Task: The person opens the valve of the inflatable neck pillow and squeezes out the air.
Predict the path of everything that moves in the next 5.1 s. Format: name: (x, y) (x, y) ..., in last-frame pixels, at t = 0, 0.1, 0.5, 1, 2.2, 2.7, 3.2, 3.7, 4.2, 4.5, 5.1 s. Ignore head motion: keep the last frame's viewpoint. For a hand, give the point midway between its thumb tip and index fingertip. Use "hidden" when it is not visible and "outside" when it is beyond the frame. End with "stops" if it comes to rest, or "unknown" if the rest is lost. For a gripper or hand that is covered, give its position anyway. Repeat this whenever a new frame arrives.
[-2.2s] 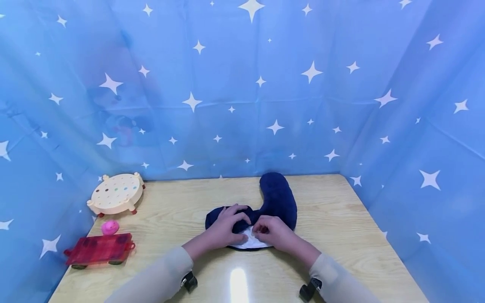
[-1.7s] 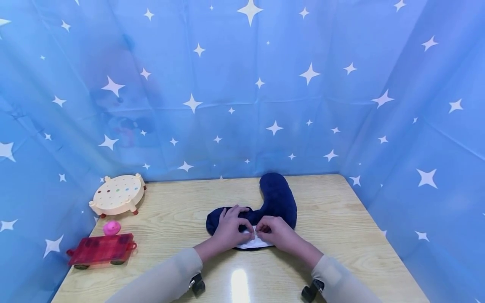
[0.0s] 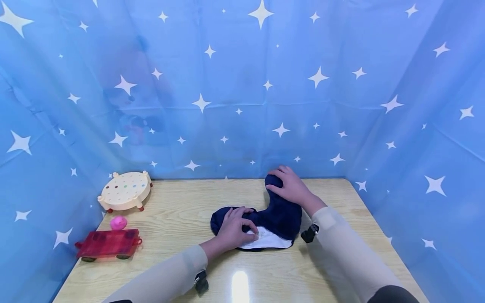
right hand: (273, 181) (273, 183) (270, 189) (268, 199) (269, 217) (269, 223) (270, 225) stops

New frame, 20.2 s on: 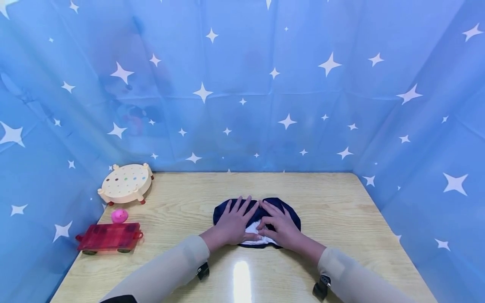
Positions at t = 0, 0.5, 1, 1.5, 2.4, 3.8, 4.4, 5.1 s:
navy inflatable neck pillow: (258, 218) (257, 219) (257, 218) (257, 218) (260, 220) (259, 208) (258, 213) (261, 221)
right hand: (265, 234) (265, 233) (265, 232) (264, 233) (281, 212) (291, 198) (290, 203) (288, 216)

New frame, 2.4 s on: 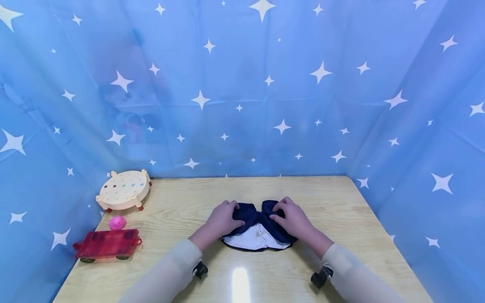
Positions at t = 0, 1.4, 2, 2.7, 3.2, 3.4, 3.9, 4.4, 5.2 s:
navy inflatable neck pillow: (258, 222) (256, 211) (256, 216) (259, 224) (256, 236) (253, 234) (239, 229) (237, 224) (247, 214)
left hand: (247, 218) (238, 199) (240, 208) (247, 217) (244, 218) (247, 222) (250, 228) (266, 251) (224, 211)
right hand: (278, 214) (288, 200) (286, 205) (285, 218) (277, 243) (280, 241) (261, 248) (256, 195) (284, 237)

